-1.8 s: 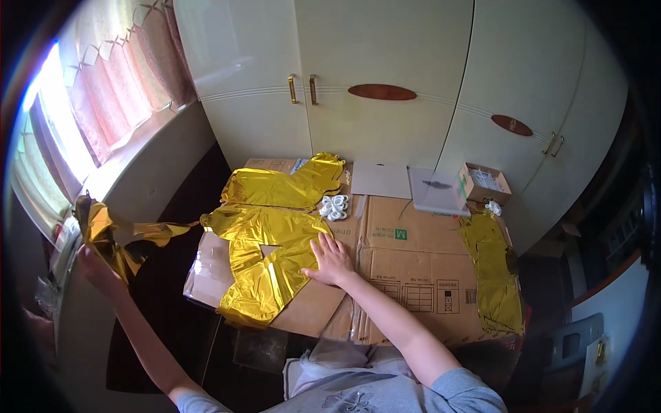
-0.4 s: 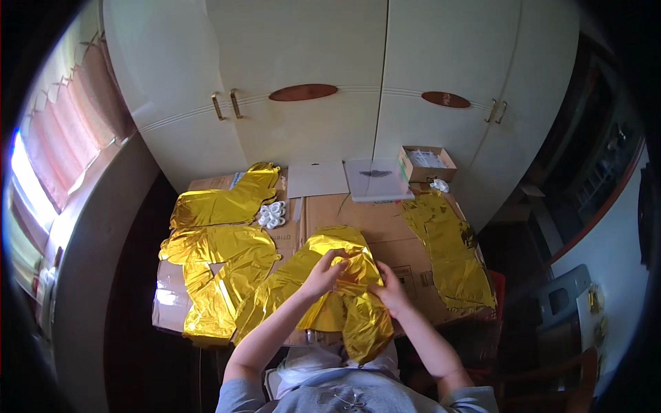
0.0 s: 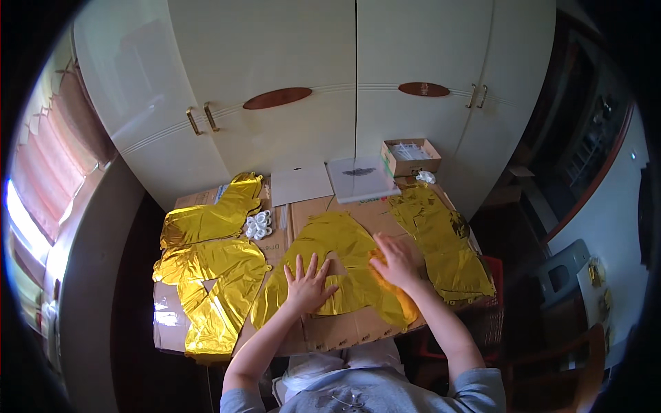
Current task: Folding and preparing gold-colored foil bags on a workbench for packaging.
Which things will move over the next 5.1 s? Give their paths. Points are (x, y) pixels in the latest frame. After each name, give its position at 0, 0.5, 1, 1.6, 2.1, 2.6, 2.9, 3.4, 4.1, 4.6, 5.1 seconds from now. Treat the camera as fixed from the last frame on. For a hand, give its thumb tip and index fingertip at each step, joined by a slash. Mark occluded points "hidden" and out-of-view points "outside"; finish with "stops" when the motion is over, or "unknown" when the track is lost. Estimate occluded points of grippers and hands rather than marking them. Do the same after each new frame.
long gold foil letter balloon: (439, 240) (439, 240) (439, 240) (439, 240) (441, 243) (445, 246) (451, 250) (455, 220) (518, 212) (378, 239) (338, 274)
left hand: (337, 288)/(326, 260) (330, 294)/(315, 265) (393, 277)/(394, 251) (423, 270)/(428, 265) (424, 268)/(430, 261) (426, 273)/(428, 267) (432, 263)/(431, 255) (431, 268)/(433, 230) (435, 260)/(433, 225) (355, 243)/(354, 246) (311, 263)/(302, 237)
right hand: (370, 264)/(374, 237) (395, 261)/(401, 237) (436, 273)/(435, 263) (437, 268)/(436, 264) (439, 275)/(442, 276) (446, 258)/(448, 263) (469, 224)/(470, 227) (489, 191)/(487, 191) (540, 177)/(537, 176) (348, 301)/(347, 298) (316, 334)/(316, 329)

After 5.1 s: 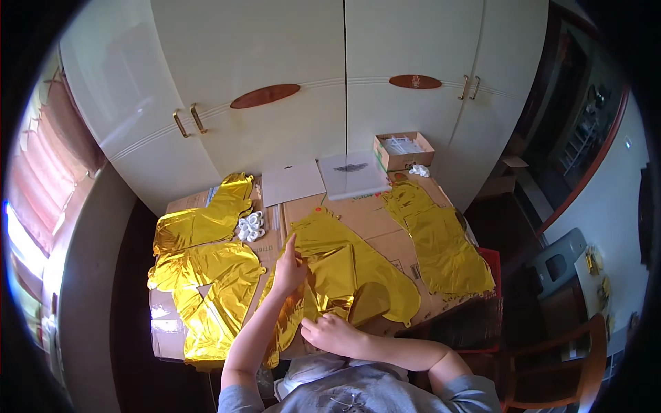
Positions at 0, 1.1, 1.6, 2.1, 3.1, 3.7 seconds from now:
left hand: (304, 263)/(294, 237) (329, 282)/(320, 254) (329, 283)/(323, 255) (330, 283)/(319, 252) stops
right hand: (313, 336)/(314, 331) (338, 264)/(344, 247) (340, 243)/(340, 230) (336, 238)/(331, 221) (344, 251)/(343, 227) (358, 268)/(358, 246)

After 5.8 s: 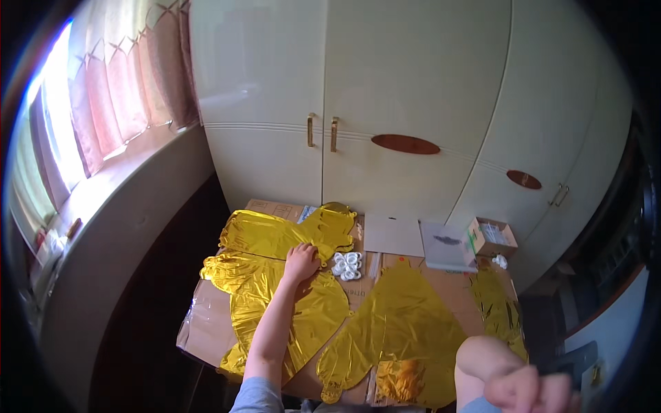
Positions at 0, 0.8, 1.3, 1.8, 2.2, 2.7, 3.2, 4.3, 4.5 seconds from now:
gold foil letter L balloon: (287, 235) (287, 235) (272, 237) stops
left hand: (306, 261)/(304, 251) (292, 253)/(295, 245) (295, 254)/(294, 250) (296, 251)/(293, 249) (289, 247)/(286, 246) (292, 253)/(294, 249) (295, 253)/(295, 252) (293, 248)/(291, 248) (293, 246)/(291, 248)

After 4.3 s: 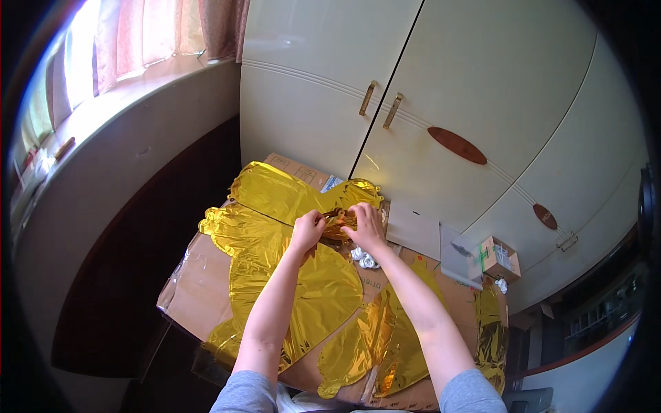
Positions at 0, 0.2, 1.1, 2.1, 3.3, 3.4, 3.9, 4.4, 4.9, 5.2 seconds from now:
gold foil letter L balloon: (302, 201) (303, 201) (321, 196) (238, 181) (417, 309) (421, 310) (450, 335) (436, 372) (422, 355) (428, 353)
left hand: (324, 219)/(321, 219) (325, 218)/(321, 219) (301, 192)/(302, 186) (199, 193)/(189, 179) (440, 276)/(451, 269) (445, 273)/(453, 266) (494, 263)/(502, 257) (427, 367)/(436, 371) (372, 377)/(383, 378) (376, 375)/(388, 377)
right hand: (341, 227)/(350, 211) (339, 232)/(347, 219) (335, 238)/(348, 211) (351, 238)/(366, 214) (412, 354)/(414, 343) (419, 360)/(419, 352) (452, 397)/(442, 392) (389, 403)/(396, 384) (424, 393)/(435, 387) (453, 395)/(456, 389)

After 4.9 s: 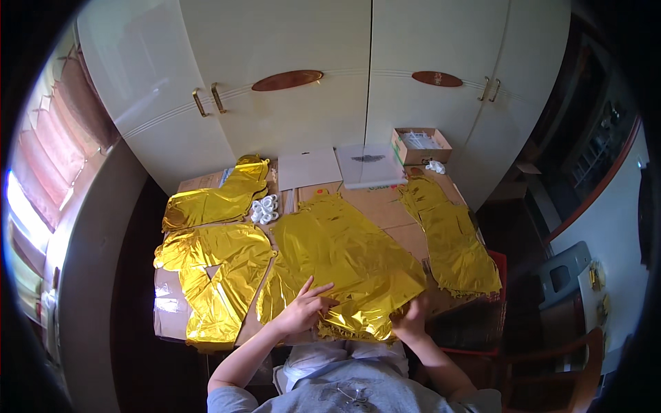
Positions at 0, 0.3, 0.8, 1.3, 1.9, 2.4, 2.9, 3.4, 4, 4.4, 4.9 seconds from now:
left hand: (318, 313)/(323, 310) (320, 310)/(329, 307) (322, 308)/(332, 301) (333, 287)/(334, 260) stops
right hand: (387, 310)/(396, 300) (418, 302)/(413, 294) (405, 327)/(401, 324) (408, 327)/(401, 324) (414, 321)/(410, 318) (409, 329)/(405, 324) (401, 334)/(405, 317) (374, 248)/(382, 234) (367, 252)/(378, 250) (366, 276)/(361, 261) (358, 272)/(354, 248)

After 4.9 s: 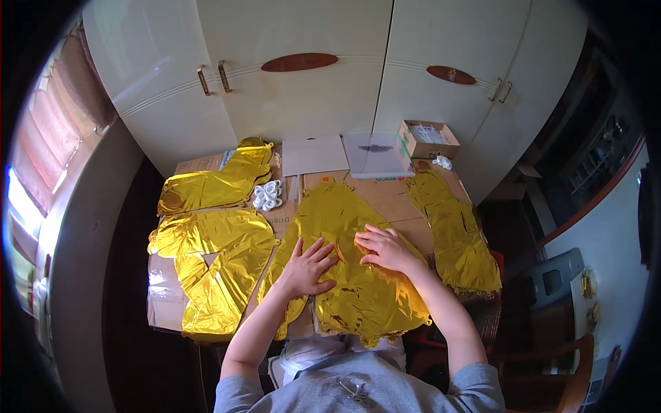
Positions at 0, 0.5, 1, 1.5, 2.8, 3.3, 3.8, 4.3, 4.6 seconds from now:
left hand: (333, 283)/(335, 255) (333, 282)/(333, 253) (354, 255)/(358, 248) (353, 255)/(361, 241) (359, 275)/(358, 240) (361, 283)/(359, 240) (357, 293)/(360, 239) (356, 290)/(360, 240) (357, 288)/(360, 240)

